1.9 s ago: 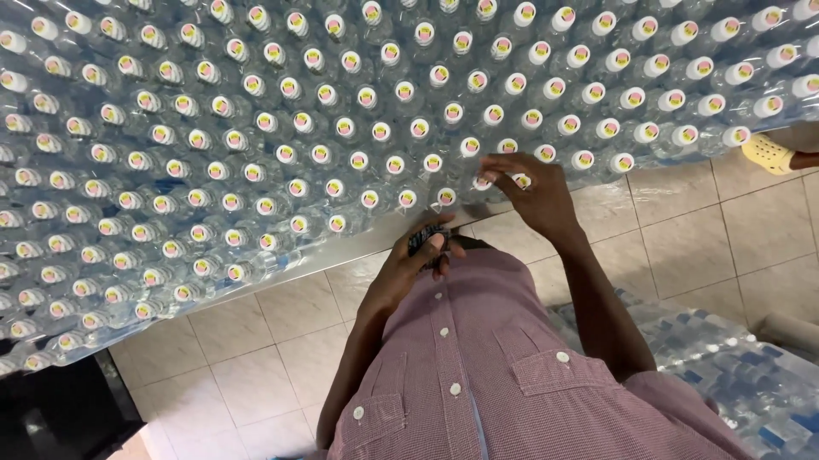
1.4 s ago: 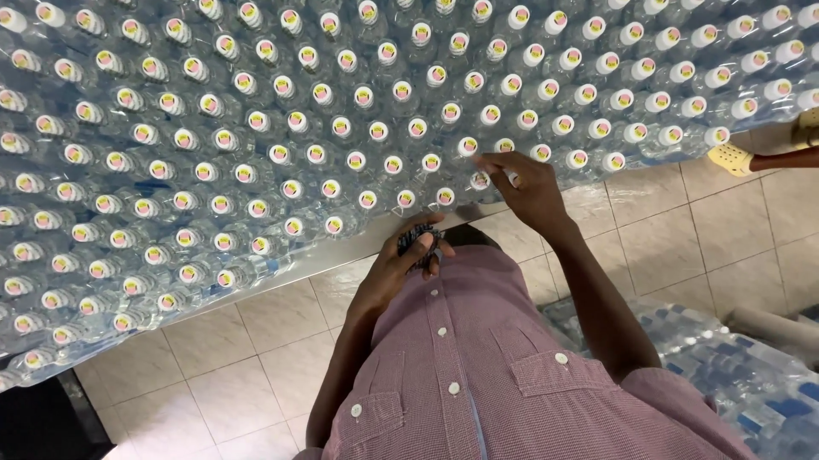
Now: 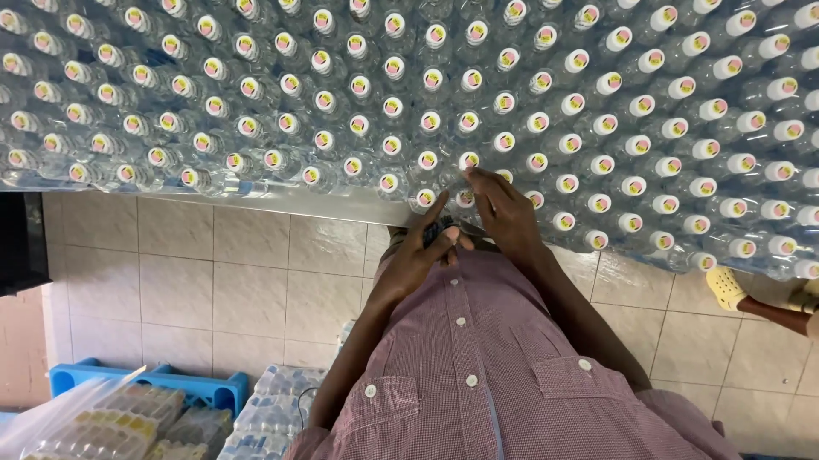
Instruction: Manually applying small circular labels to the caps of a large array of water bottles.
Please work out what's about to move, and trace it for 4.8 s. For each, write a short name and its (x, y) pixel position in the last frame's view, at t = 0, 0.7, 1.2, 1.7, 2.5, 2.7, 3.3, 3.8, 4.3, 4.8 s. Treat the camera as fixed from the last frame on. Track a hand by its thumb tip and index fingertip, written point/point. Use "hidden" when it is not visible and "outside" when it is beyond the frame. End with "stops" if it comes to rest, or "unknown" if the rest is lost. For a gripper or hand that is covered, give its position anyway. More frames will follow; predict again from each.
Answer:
bunch of black-printed clear cap seals: (438, 234) (446, 226) (452, 232) (451, 225) (453, 227) (453, 229) (462, 236) (453, 222) (411, 215) (422, 214)
clear plastic cap seal: hidden hidden hidden hidden hidden hidden hidden (487, 197) (469, 160) (471, 161)
left hand: (455, 230)/(445, 191) (466, 229)/(456, 190) (470, 235)/(459, 193) (469, 225)/(459, 188) (473, 227)/(460, 185) (473, 226)/(453, 187) (481, 227)/(490, 196) (472, 218)/(480, 188) (421, 210)/(426, 176) (435, 212)/(441, 178)
right hand: (476, 187)/(465, 173) (477, 200)/(468, 188) (475, 208)/(472, 200) (479, 209)/(476, 204) (473, 206)/(463, 182) (475, 209)/(461, 186) (481, 241)/(476, 213) (497, 202)/(494, 184) (478, 156)/(467, 144) (477, 173)/(471, 139)

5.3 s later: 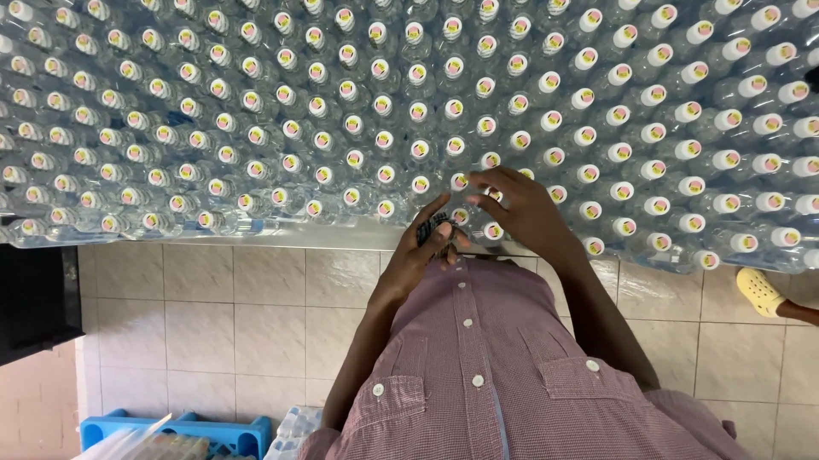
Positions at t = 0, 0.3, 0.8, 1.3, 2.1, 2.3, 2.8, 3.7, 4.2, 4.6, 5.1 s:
bunch of black-printed clear cap seals: (434, 233) (457, 235) (446, 214) (448, 209) (456, 217) (456, 218) (466, 231) (485, 201) (483, 191) (483, 191) (475, 186)
clear plastic cap seal: hidden hidden (498, 182) (495, 160) (493, 164) (494, 164) (497, 163) hidden hidden hidden hidden
clear plastic cap seal: hidden hidden hidden hidden hidden hidden hidden (545, 156) (529, 130) (527, 139) (526, 139)
left hand: (445, 225)/(448, 195) (473, 231)/(480, 200) (461, 209)/(455, 176) (456, 191)/(452, 173) (458, 205)/(462, 177) (458, 204)/(463, 176) (476, 219)/(477, 186) (498, 183)/(485, 153) (491, 172)/(496, 157) (490, 170)/(492, 158) (480, 168)/(475, 150)
right hand: (471, 201)/(465, 180) (479, 241)/(477, 222) (504, 181)/(499, 167) (503, 151)/(491, 143) (497, 175)/(486, 152) (502, 175)/(490, 150) (490, 224)/(488, 196) (548, 163)/(553, 145) (536, 126)/(531, 113) (528, 139)/(527, 125) (528, 149)/(524, 122)

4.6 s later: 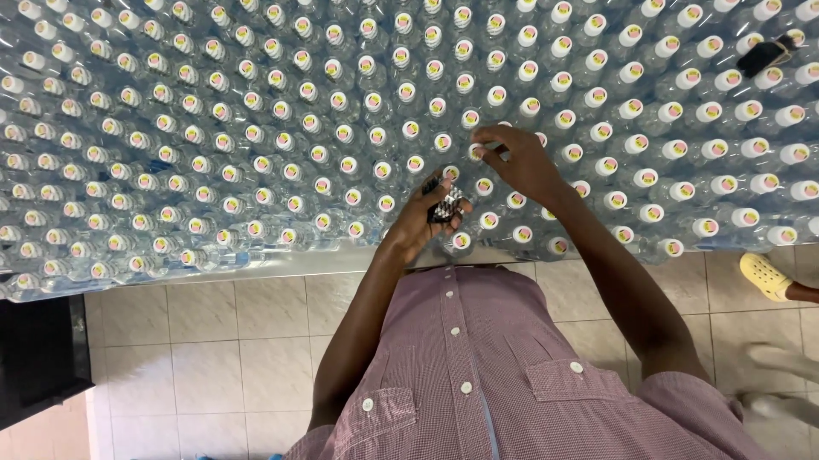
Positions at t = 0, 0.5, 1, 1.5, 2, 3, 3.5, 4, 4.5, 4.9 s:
bunch of black-printed clear cap seals: (443, 203) (432, 199) (391, 200) (435, 212) (466, 227) (420, 244) (431, 248) (442, 254) (407, 250) (401, 250)
left hand: (444, 183)/(449, 171) (432, 181)/(430, 165) (383, 183)/(391, 162) (438, 193)/(440, 164) (479, 232)/(487, 203) (428, 234)/(438, 210) (439, 238)/(450, 208) (457, 247)/(468, 221) (414, 236)/(424, 213) (407, 240)/(417, 214)
right hand: (476, 149)/(473, 137) (480, 159)/(472, 135) (478, 161)/(467, 141) (477, 175)/(474, 149) (485, 231)/(485, 205) (485, 195)/(483, 186) (495, 191)/(492, 176) (467, 248)/(466, 236) (460, 199)/(447, 188) (453, 210)/(449, 202)

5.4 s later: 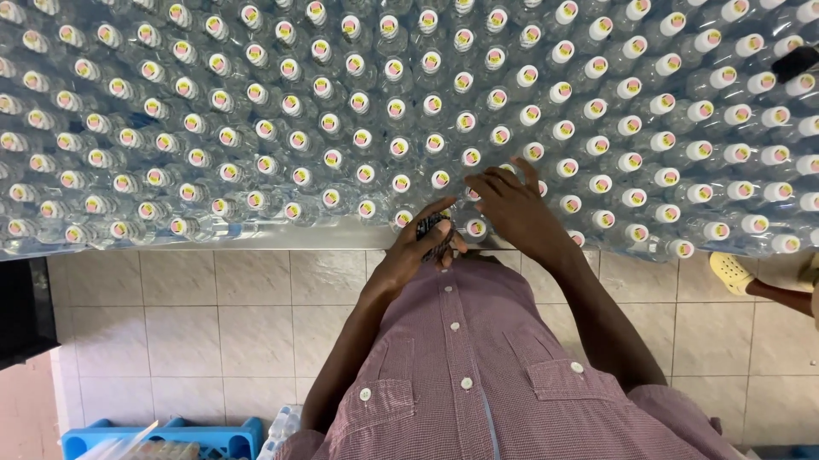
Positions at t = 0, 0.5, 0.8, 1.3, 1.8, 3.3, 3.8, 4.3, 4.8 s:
bunch of black-printed clear cap seals: (434, 234) (458, 245) (471, 244) (457, 219) (431, 220) (434, 287) (547, 367) (587, 384) (565, 330)
left hand: (444, 224)/(454, 197) (478, 246)/(486, 217) (484, 249)/(494, 215) (469, 205)/(468, 183) (435, 200)/(446, 177) (447, 282)/(470, 261) (570, 368)/(586, 341) (612, 390)/(619, 355) (584, 347)/(601, 286)
right hand: (476, 203)/(466, 179) (470, 258)/(470, 230) (492, 252)/(498, 222) (532, 226)/(535, 208) (485, 234)/(480, 220) unknown

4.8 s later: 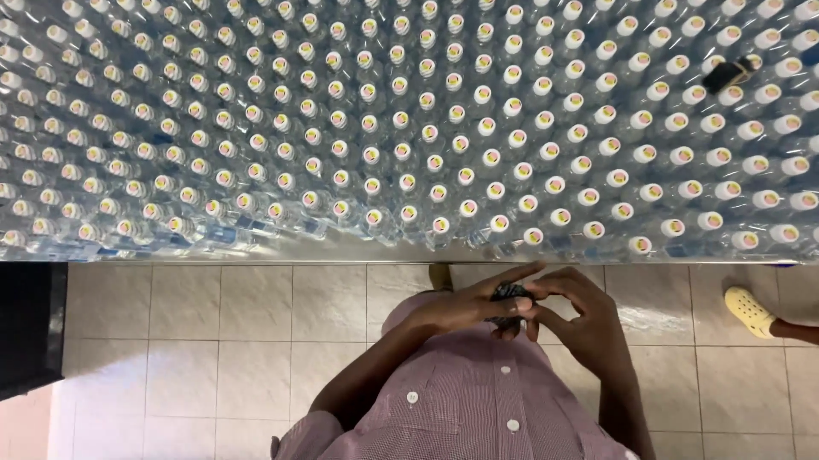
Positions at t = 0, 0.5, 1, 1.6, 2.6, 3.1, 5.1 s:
bunch of black-printed clear cap seals: (511, 300) (465, 243) (419, 225) (439, 228) (446, 236) (443, 239) (321, 221)
left hand: (523, 310)/(545, 262) (474, 241)/(487, 212) (424, 213)/(431, 186) (447, 217)/(453, 191) (457, 227)/(467, 198) (451, 227)/(463, 202) (328, 207)/(336, 175)
right hand: (525, 308)/(526, 288) (492, 234)/(491, 217) (478, 199)/(463, 188) (472, 218)/(469, 197) (501, 176)/(494, 163) (498, 198)/(500, 172) unknown

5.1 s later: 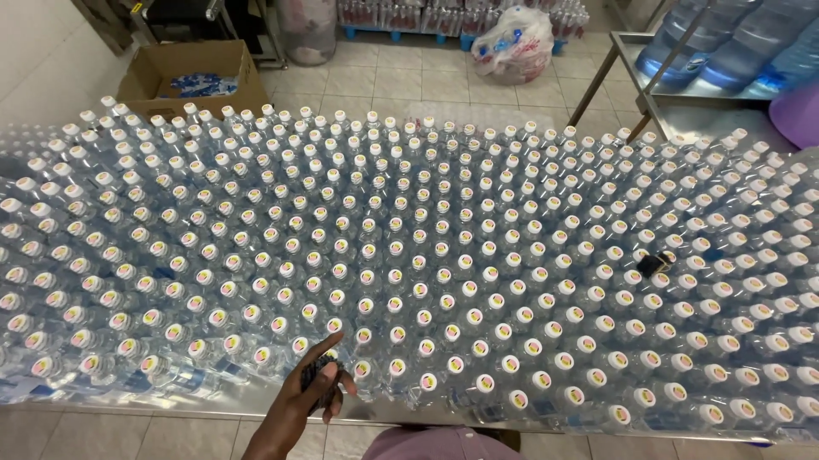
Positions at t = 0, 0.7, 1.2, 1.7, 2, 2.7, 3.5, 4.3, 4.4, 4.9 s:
bunch of black-printed clear cap seals: (320, 379) (313, 376) (346, 387) (426, 388) (457, 406) (444, 388) (418, 346) (437, 340) (438, 344) (427, 344)
left hand: (330, 366)/(339, 332) (323, 364)/(330, 332) (357, 371)/(366, 338) (428, 367)/(441, 331) (469, 405)/(481, 363) (457, 388)/(467, 351) (425, 339)/(438, 313) (448, 339)/(457, 311) (449, 340)/(458, 313) (436, 333)/(445, 308)

